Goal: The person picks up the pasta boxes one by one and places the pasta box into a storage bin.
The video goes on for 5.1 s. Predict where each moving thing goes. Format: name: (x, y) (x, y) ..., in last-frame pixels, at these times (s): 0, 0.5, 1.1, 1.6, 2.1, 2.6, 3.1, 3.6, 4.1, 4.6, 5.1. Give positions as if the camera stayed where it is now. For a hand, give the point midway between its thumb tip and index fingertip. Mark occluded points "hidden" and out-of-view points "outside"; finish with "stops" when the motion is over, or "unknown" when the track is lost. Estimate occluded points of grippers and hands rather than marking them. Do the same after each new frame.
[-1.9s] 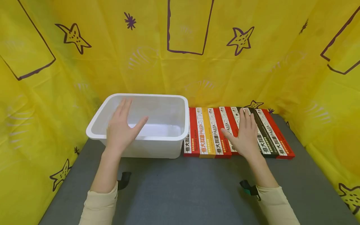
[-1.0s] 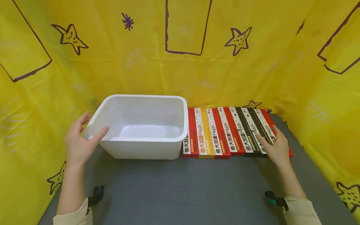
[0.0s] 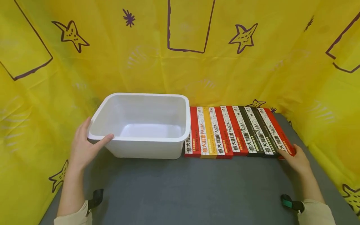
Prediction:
red pasta box: (276, 131) (276, 131) (276, 131) (277, 130) (279, 129) (282, 127) (282, 124) (270, 115) (250, 109) (233, 105) (208, 107)
right hand: (289, 147) (288, 151) (288, 151) (290, 151) (295, 147) (297, 142) (299, 137) (291, 128) (276, 119) (264, 113) (240, 109)

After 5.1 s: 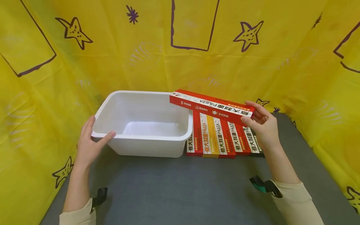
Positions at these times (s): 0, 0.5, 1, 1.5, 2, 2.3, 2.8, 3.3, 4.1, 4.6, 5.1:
red pasta box: (212, 106) (197, 107) (189, 108) (185, 108) (179, 109) (177, 112) (172, 115) (165, 116) (153, 128) stops
right hand: (243, 109) (225, 106) (215, 106) (208, 104) (199, 103) (192, 103) (185, 105) (180, 106) (184, 106) (194, 109) (208, 117)

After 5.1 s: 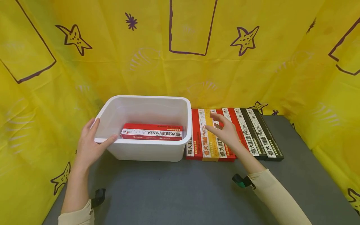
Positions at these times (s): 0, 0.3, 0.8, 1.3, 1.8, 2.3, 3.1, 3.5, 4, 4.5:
right hand: (206, 120) (213, 125) (230, 132) (245, 136) (261, 139) (272, 145) (274, 148) (275, 149) (275, 149) (278, 149)

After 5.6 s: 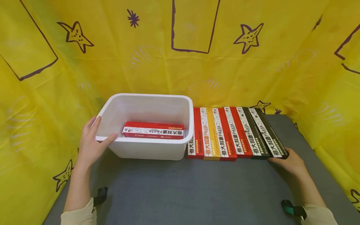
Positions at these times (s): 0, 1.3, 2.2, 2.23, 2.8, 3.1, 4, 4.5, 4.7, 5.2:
black pasta box: (269, 132) (274, 127) (269, 122) (267, 121) (250, 117) (237, 115) (202, 125) (190, 129) (187, 128) (181, 126)
right hand: (277, 154) (289, 138) (291, 131) (290, 130) (280, 126) (273, 121) (239, 123) (227, 123) (221, 123) (209, 117)

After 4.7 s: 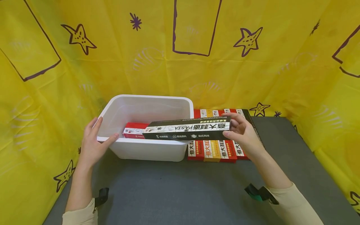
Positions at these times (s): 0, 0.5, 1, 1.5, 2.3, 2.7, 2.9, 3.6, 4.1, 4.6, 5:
black pasta box: (187, 129) (182, 127) (180, 128) (177, 130) (169, 131) (166, 131) (167, 131) (153, 137) stops
right hand: (221, 124) (209, 118) (195, 118) (189, 121) (182, 123) (179, 123) (178, 122) (186, 122) (203, 124) (225, 128) (243, 132)

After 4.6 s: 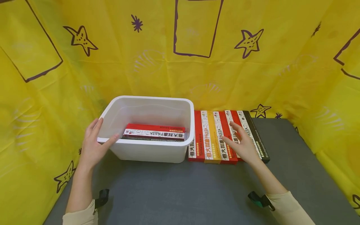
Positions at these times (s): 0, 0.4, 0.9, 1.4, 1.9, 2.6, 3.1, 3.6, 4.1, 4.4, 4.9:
right hand: (225, 130) (243, 133) (254, 138) (258, 144) (259, 149) (259, 150) (261, 151) (261, 153) (261, 155) (262, 154) (266, 148)

